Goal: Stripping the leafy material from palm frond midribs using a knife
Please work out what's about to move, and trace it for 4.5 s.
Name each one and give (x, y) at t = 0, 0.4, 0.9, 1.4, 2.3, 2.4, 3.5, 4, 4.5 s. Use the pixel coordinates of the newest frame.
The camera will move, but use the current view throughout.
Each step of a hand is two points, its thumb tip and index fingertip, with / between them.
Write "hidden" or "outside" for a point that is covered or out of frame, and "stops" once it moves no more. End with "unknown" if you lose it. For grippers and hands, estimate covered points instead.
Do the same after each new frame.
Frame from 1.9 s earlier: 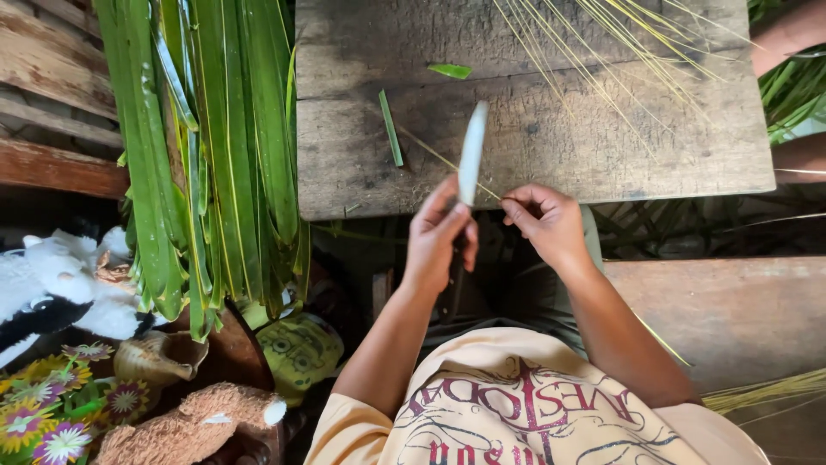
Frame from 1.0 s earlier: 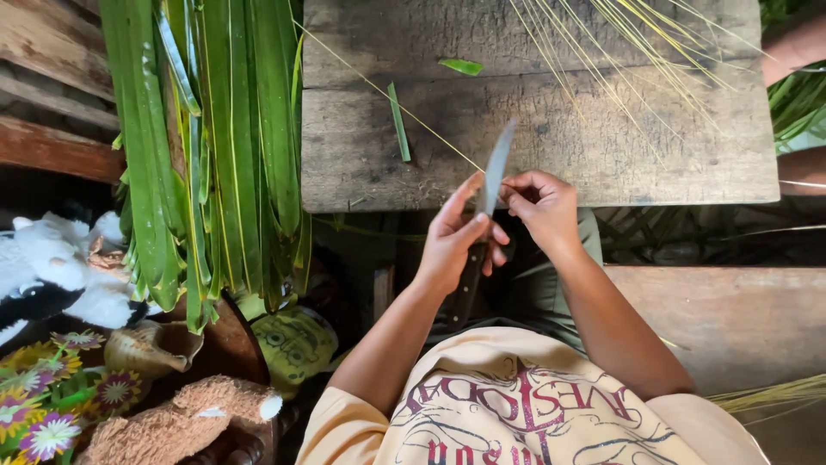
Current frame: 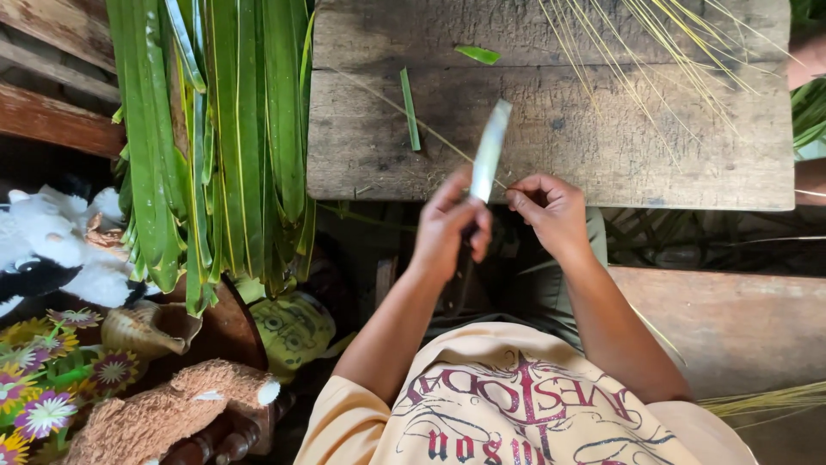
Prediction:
black-handled knife: (478, 201) (477, 200) (484, 206) (498, 216) (489, 209) (493, 214) (473, 204) (482, 208) (499, 223)
thin palm midrib: (445, 142) (447, 148) (445, 148) (453, 148) (454, 153) (465, 157) (458, 161) stops
left hand: (476, 201)/(474, 169) (478, 201)/(471, 161) (486, 206)/(483, 167) (498, 218)/(496, 182) (488, 210)/(487, 174) (494, 214)/(491, 177) (475, 205)/(471, 167) (484, 208)/(478, 174) (502, 224)/(491, 181)

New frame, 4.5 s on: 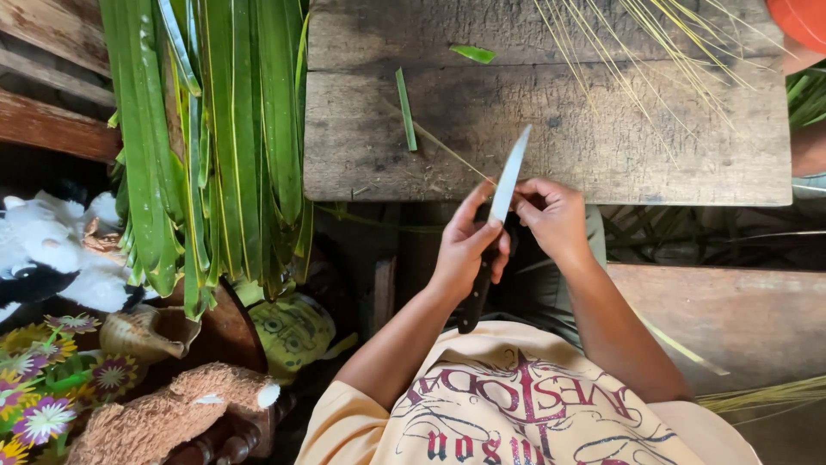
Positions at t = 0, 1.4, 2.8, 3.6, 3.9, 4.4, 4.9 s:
black-handled knife: (496, 222) (468, 200) (505, 226) (493, 217) (471, 203) (494, 223) (464, 203)
thin palm midrib: (454, 155) (446, 138) (428, 135) (434, 147) (422, 139) (427, 147) (430, 153)
left hand: (499, 223)/(488, 180) (470, 200)/(455, 161) (508, 228)/(499, 183) (493, 219)/(488, 184) (472, 202)/(462, 165) (497, 221)/(493, 185) (465, 202)/(455, 170)

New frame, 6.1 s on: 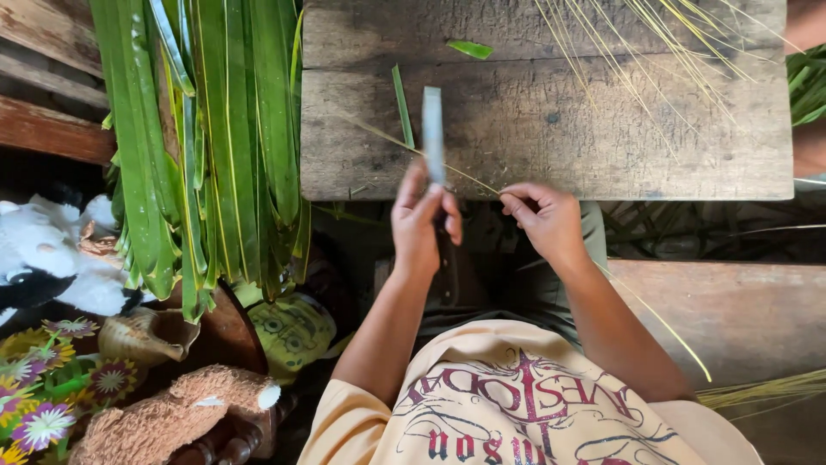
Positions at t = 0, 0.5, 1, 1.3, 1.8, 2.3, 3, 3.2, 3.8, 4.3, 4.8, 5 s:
black-handled knife: (438, 189) (455, 197) (482, 217) (479, 211) (488, 219) (477, 209) (476, 213) (485, 220) (464, 208) (475, 217) (478, 219) (440, 202)
thin palm midrib: (419, 154) (417, 140) (422, 140) (428, 134) (423, 140) (422, 139) (433, 159) (431, 156) (423, 154) (422, 154) (423, 157) (418, 165)
left hand: (439, 187)/(426, 157) (457, 198)/(446, 163) (485, 217)/(480, 183) (479, 211)/(473, 181) (490, 218)/(484, 184) (479, 209)/(471, 174) (478, 212)/(471, 178) (487, 220)/(481, 186) (467, 206)/(461, 177) (477, 215)/(472, 188) (481, 218)/(474, 190) (443, 200)/(431, 174)

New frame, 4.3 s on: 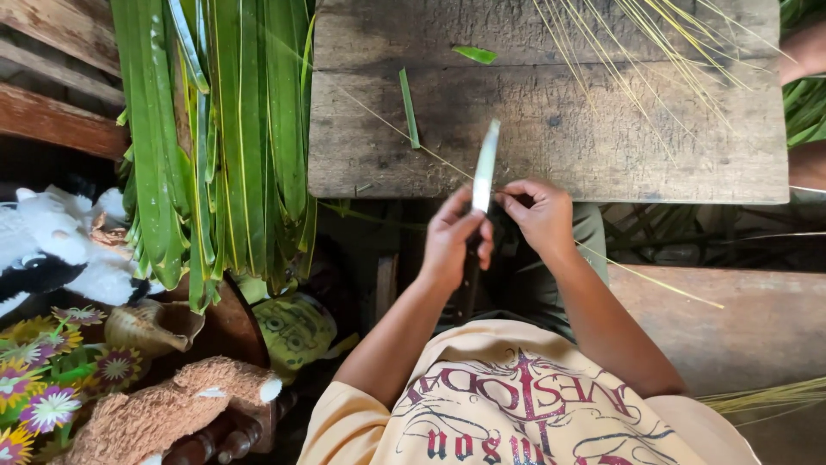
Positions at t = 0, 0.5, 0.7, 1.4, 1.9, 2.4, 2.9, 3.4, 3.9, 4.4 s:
black-handled knife: (479, 214) (481, 217) (445, 199) (487, 214) (471, 204) (488, 214) (488, 214) (461, 201) (490, 217) (477, 208)
thin palm midrib: (429, 152) (429, 156) (425, 163) (403, 142) (397, 135) (401, 136) (405, 140) (405, 139) (402, 137) (398, 135)
left hand: (481, 212)/(477, 186) (484, 215)/(478, 188) (448, 197)/(437, 172) (488, 214)/(482, 183) (472, 203)/(465, 173) (491, 213)/(481, 181) (488, 215)/(481, 186) (463, 197)/(455, 170) (491, 216)/(486, 189) (478, 207)/(471, 175)

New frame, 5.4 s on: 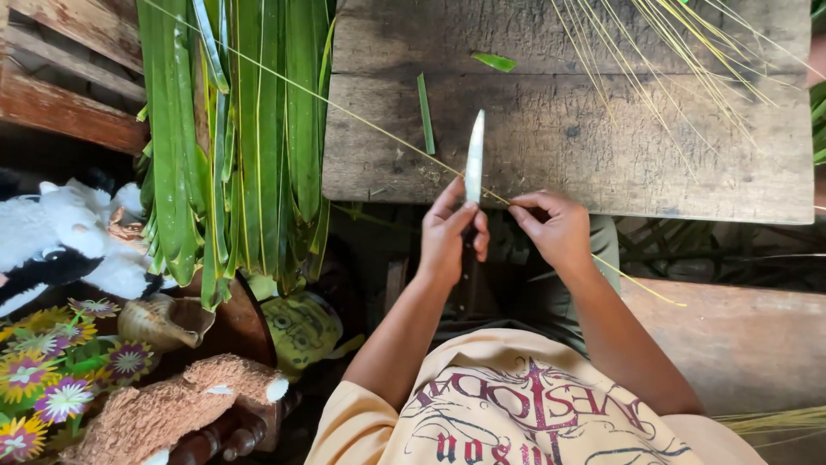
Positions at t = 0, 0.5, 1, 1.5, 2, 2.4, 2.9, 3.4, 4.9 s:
black-handled knife: (471, 205) (415, 185) (487, 212) (486, 212) (500, 222) (489, 216) (482, 212) (499, 217) (483, 207)
thin palm midrib: (398, 138) (417, 148) (420, 145) (425, 142) (433, 157) (435, 160) (416, 146) (417, 135) (404, 130)
left hand: (475, 204)/(469, 175) (415, 178)/(396, 153) (488, 212)/(482, 181) (487, 212)/(483, 182) (501, 221)/(499, 196) (491, 217)/(487, 195) (484, 209)/(476, 181) (500, 218)/(495, 187) (487, 207)/(480, 174)

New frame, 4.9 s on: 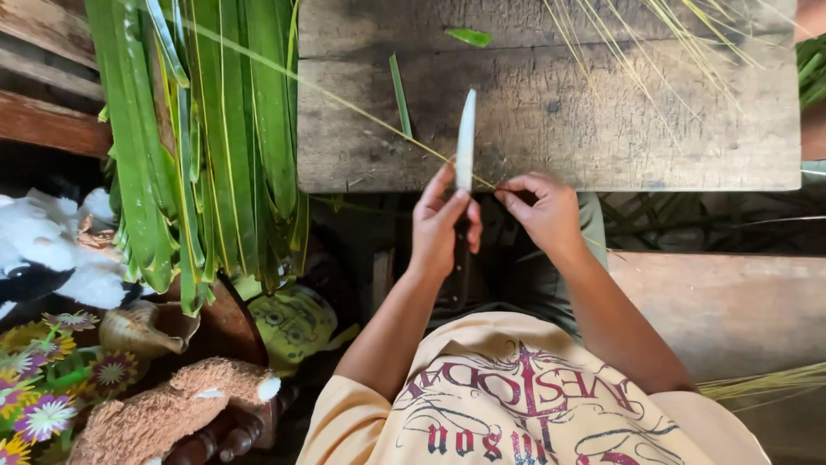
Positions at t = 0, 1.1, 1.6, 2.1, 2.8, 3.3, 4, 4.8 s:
black-handled knife: (462, 194) (451, 190) (448, 193) (480, 210) (456, 199) (469, 207) (465, 202) (477, 207)
thin palm midrib: (374, 119) (357, 120) (376, 105) (365, 106) (358, 122) (370, 113) (354, 108) (352, 107)
left hand: (466, 194)/(456, 160) (453, 189)/(445, 161) (450, 193)/(431, 158) (480, 211)/(470, 174) (457, 198)/(444, 166) (472, 207)/(457, 172) (466, 202)/(455, 169) (477, 207)/(470, 177)

